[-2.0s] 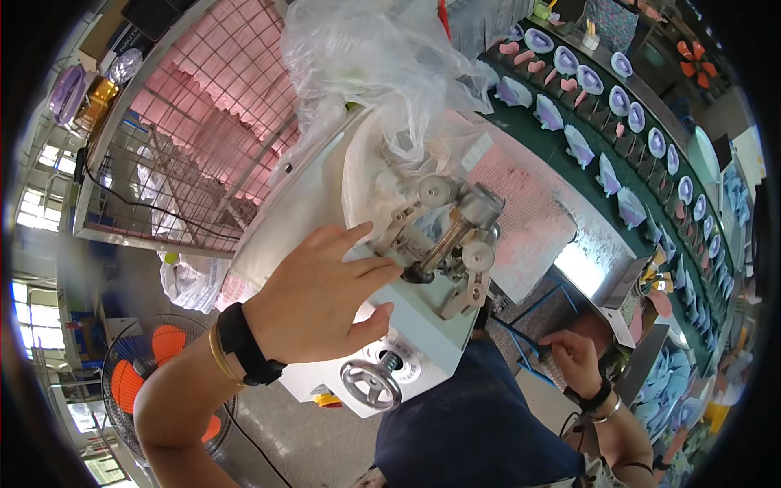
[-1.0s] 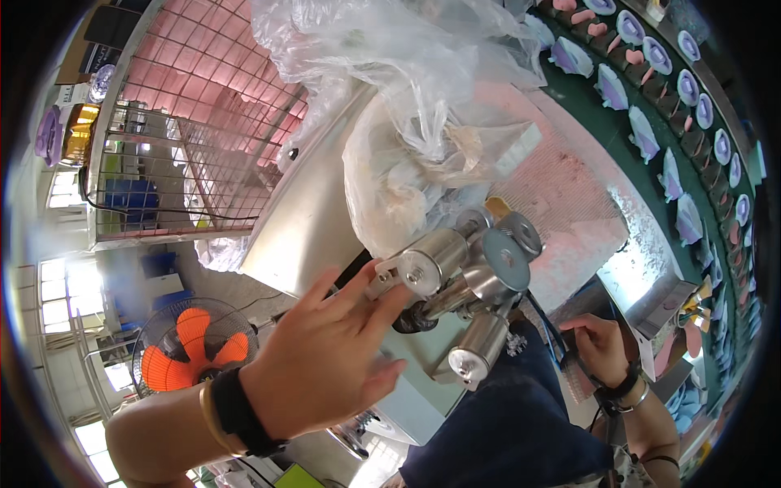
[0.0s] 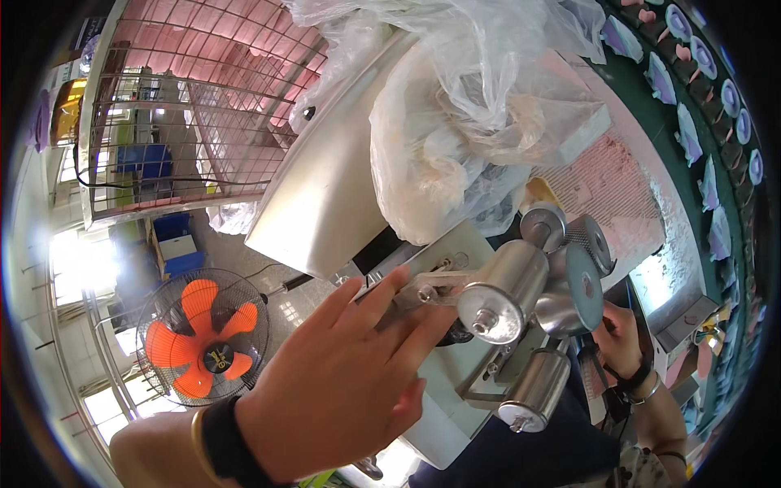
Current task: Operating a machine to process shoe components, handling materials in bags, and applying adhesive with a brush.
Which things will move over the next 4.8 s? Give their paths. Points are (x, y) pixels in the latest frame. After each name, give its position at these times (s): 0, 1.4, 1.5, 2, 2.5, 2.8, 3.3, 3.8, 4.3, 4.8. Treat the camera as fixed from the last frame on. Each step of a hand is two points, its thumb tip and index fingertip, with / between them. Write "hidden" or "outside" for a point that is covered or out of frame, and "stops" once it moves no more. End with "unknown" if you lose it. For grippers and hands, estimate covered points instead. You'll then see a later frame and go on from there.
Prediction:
teal-handled thread snips: hidden hidden hidden hidden hidden (732, 316) (482, 439) (451, 435) (443, 402) (441, 393)
left hand: (417, 381)/(416, 345) (271, 318)/(284, 299) (284, 339)/(305, 317) unknown
right hand: (596, 318)/(583, 316) (586, 317)/(583, 310) (599, 319)/(598, 313) (664, 371)/(669, 363) (697, 329)/(697, 321) (743, 308)/(739, 291) outside/(446, 452) (444, 455)/(414, 412) (461, 402)/(441, 374) (456, 396)/(433, 360)

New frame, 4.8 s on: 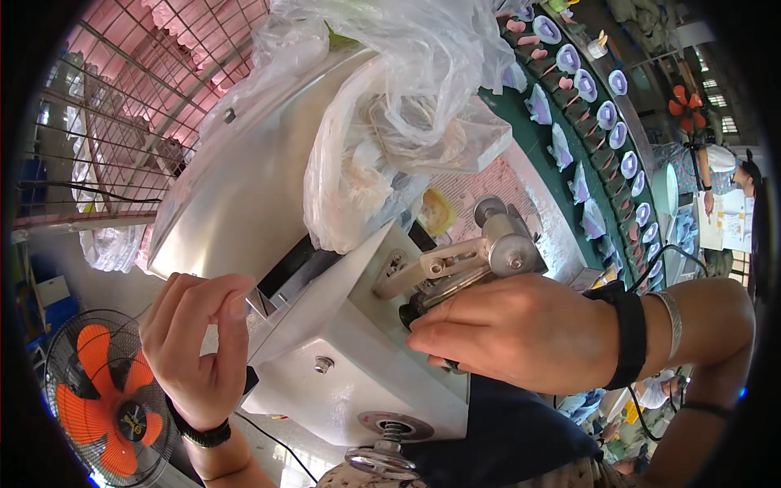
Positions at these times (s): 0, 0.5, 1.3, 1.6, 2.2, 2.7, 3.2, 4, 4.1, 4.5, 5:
teal-handled thread snips: (449, 364) (484, 353) (455, 345) (458, 353) (455, 345) (397, 333) (648, 213) (610, 221) (609, 222) (595, 222) (591, 230)
left hand: (234, 290)/(235, 284) (244, 284)/(245, 277) (245, 275)/(248, 265) (245, 272)/(248, 264) (245, 271)/(248, 260) (318, 315)/(318, 266) (272, 277)/(285, 273) (408, 259)/(418, 247) (410, 258)/(418, 248) (393, 252)/(414, 245) (421, 254)/(401, 261)
right hand: (462, 361)/(430, 339) (494, 359)/(471, 336) (455, 356)/(452, 332) (458, 355)/(446, 330) (486, 379)/(472, 348) (424, 345)/(387, 289) (676, 225)/(659, 186) (632, 222)/(616, 208) (631, 222)/(615, 208) (624, 221)/(607, 207) (616, 228)/(597, 217)

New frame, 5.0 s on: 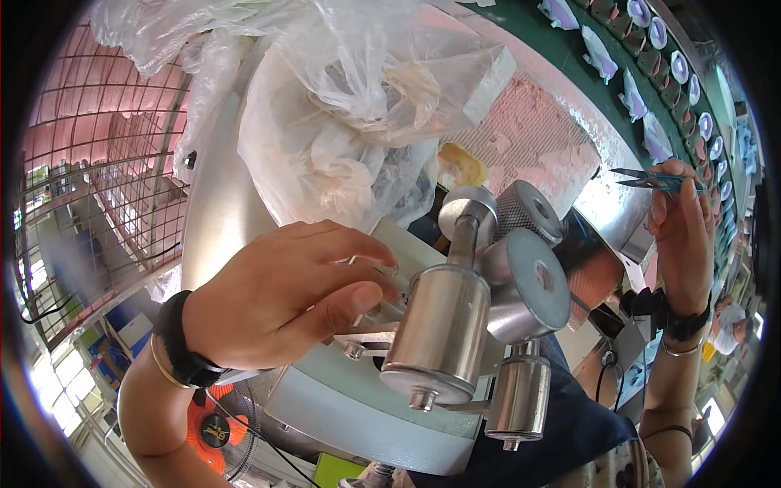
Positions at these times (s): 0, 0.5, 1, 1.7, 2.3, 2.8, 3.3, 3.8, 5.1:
teal-handled thread snips: (657, 181) (648, 186) (630, 188) (631, 200) (624, 202) (613, 210) (601, 209) (581, 167) (412, 246)
left hand: (375, 298)/(373, 291) (388, 293)/(384, 285) (355, 259)/(368, 274) (337, 311)/(355, 296) (356, 296)/(364, 288) (354, 260)/(382, 275) (370, 274)/(375, 279) (345, 264)/(351, 269) (357, 243)/(352, 250)
right hand: (690, 179)/(662, 160) (682, 184)/(656, 168) (661, 179)/(639, 171) (663, 196)/(638, 182) (660, 198)/(635, 186) (644, 206)/(620, 197) (633, 203)/(609, 194) (619, 158)/(590, 151) (423, 219)/(415, 227)

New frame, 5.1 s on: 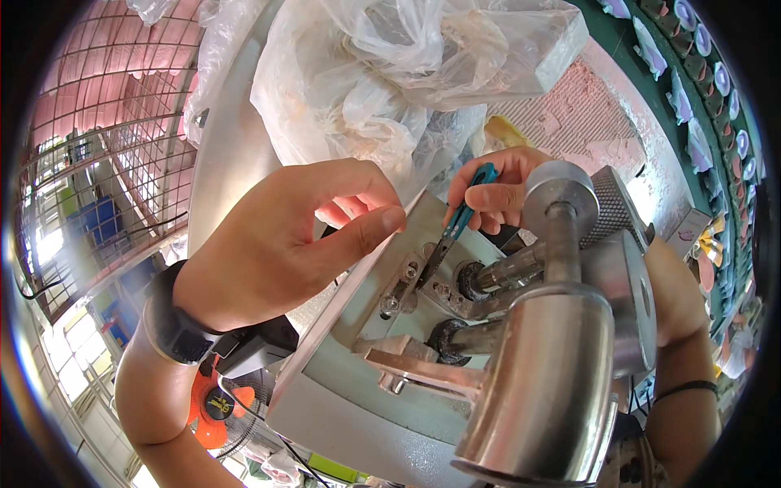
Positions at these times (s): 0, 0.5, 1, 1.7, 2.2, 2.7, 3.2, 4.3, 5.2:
teal-handled thread snips: (454, 227) (463, 216) (467, 180) (498, 210) (481, 207) (459, 220) (480, 208) (486, 217) (501, 232)
left hand: (395, 219)/(386, 226) (399, 233)/(412, 223) (401, 254)/(409, 241) (401, 224)/(412, 191) (417, 221)/(420, 193) (416, 216)/(419, 188) (410, 215)/(415, 190) (409, 213)/(415, 190) (410, 207)/(420, 184)
right hand: (470, 196)/(458, 205) (500, 197)/(465, 187) (487, 145)/(462, 153) (517, 190)/(501, 183) (484, 186)/(470, 190) (454, 203)/(442, 212) (480, 180)/(467, 185) (504, 226)/(481, 207) (538, 230)/(524, 223)

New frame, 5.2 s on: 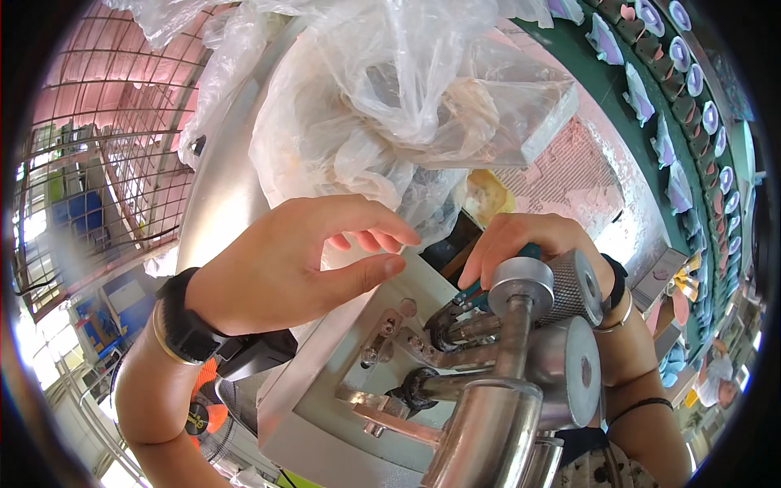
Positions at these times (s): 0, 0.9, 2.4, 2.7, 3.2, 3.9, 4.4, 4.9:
teal-handled thread snips: (473, 294) (473, 282) (478, 288) (479, 287) (524, 221) (478, 268) (467, 272) (471, 282)
left hand: (393, 269)/(403, 244) (408, 274)/(409, 251) (415, 325)/(426, 290) (424, 333)/(439, 295) (424, 318)/(429, 296) (423, 175)/(427, 174) (427, 218)/(422, 213) (439, 247)/(434, 234)
right hand: (506, 296)/(495, 286) (506, 292)/(464, 260) (498, 289)/(486, 264) (497, 285)/(489, 266) (558, 216)/(544, 197) (501, 259)/(484, 234) (482, 262)/(468, 251) (491, 274)/(480, 255)

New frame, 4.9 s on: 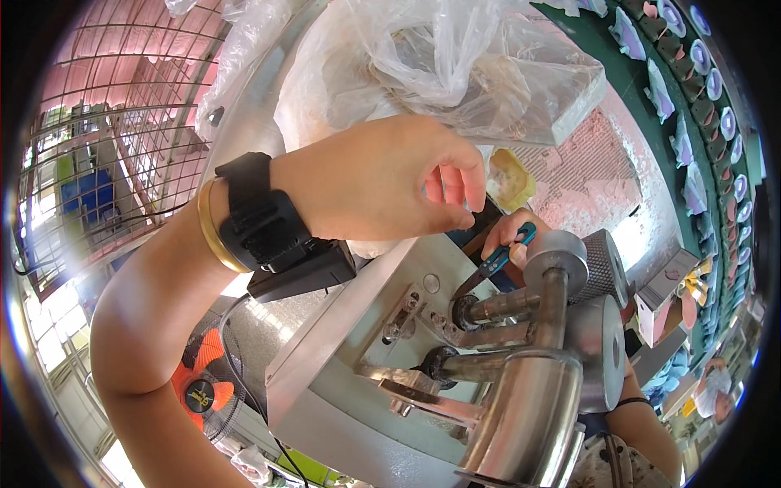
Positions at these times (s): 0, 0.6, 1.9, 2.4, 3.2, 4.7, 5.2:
teal-handled thread snips: (492, 264) (505, 271) (509, 245) (481, 262) (475, 260) (485, 259) (478, 263)
left hand: (465, 223)/(460, 210) (452, 298)/(460, 261) (457, 259)/(447, 238) (444, 247)/(433, 215) (448, 239)/(436, 209) (463, 243)/(452, 205) (462, 241)/(455, 208)
right hand: (512, 256)/(502, 237) (542, 268)/(526, 245) (540, 215)/(519, 211) (492, 232)/(481, 236) (487, 233)/(476, 242) (492, 232)/(486, 239) (480, 237)/(479, 238)

